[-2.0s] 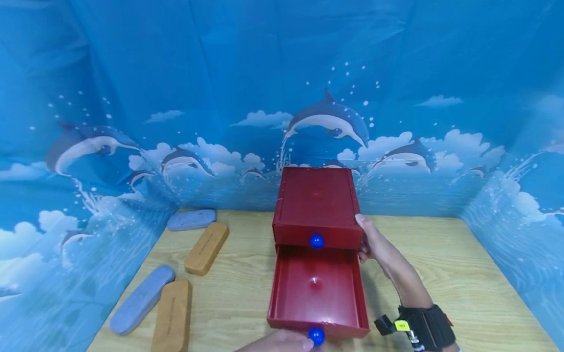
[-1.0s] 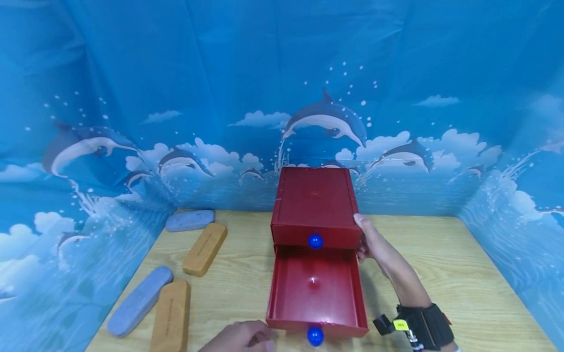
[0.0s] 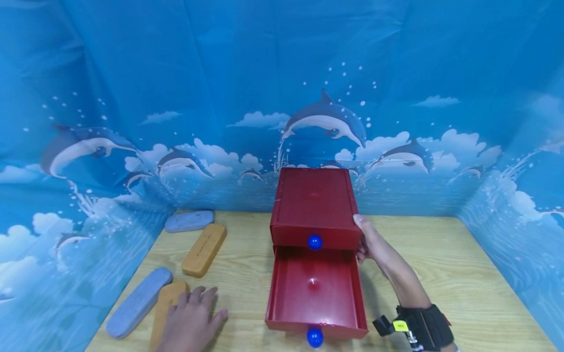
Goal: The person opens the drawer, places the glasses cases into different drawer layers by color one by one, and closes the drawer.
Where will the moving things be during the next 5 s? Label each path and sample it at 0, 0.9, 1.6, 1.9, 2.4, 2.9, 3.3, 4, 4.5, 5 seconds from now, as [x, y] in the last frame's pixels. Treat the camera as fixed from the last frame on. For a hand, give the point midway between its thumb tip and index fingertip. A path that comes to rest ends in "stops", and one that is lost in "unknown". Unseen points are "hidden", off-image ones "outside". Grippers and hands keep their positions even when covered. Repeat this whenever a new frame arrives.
tan glasses case: [168, 320] [168, 320] [181, 306] [191, 294] [214, 282] [242, 276] [268, 271] [296, 270] [312, 273] [323, 275]
left hand: [221, 302] [192, 295] [192, 292] [202, 283] [229, 274] [260, 271] [284, 274] [314, 279] [330, 283] [341, 286]

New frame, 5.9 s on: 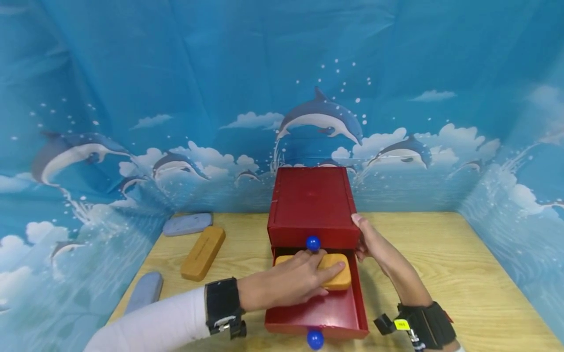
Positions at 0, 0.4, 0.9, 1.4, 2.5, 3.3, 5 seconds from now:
left hand: [337, 281] [338, 278] [337, 277] [336, 277] [323, 292] [305, 332] [326, 349]

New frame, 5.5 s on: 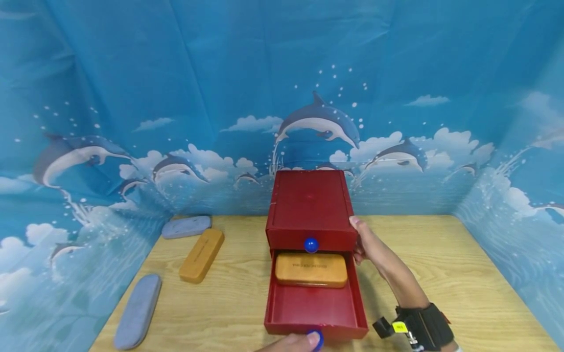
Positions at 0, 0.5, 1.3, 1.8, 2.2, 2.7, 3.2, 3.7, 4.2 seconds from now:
red drawer with blue knob: [314, 293] [315, 290] [315, 280] [314, 272] [313, 265] [312, 260] [311, 257] stops
left hand: [326, 348] [318, 341] [316, 322] [314, 308] [310, 292] [311, 279] [311, 272] stops

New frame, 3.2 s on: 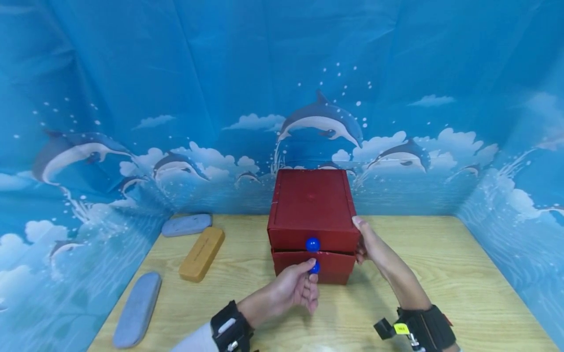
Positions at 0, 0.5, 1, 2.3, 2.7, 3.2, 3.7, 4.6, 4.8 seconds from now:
red drawer with blue knob: [313, 257] [313, 256] [314, 255] [313, 255] [313, 254] [313, 255] [314, 258] [314, 273] [314, 280]
left hand: [313, 272] [312, 269] [311, 269] [312, 269] [312, 269] [312, 269] [312, 274] [312, 314] [313, 322]

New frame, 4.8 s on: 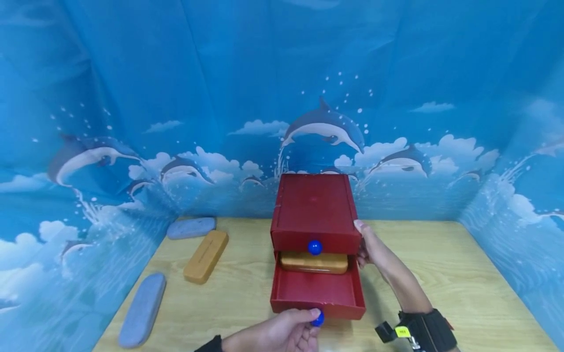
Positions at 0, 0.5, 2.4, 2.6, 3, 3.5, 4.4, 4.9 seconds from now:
red drawer with blue knob: [316, 282] [316, 289] [316, 297] stops

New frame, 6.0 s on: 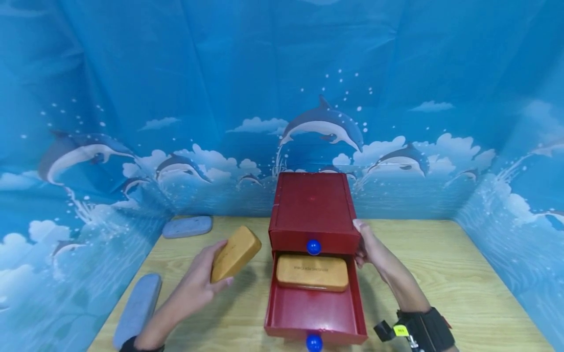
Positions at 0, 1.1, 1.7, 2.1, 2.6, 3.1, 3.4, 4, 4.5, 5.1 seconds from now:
tan glasses case: [234, 255] [281, 267] [318, 281] [323, 296] [321, 304] [319, 307] stops
left hand: [227, 259] [275, 268] [315, 281] [322, 296] [323, 307] [321, 316] [322, 315] [312, 311] outside outside

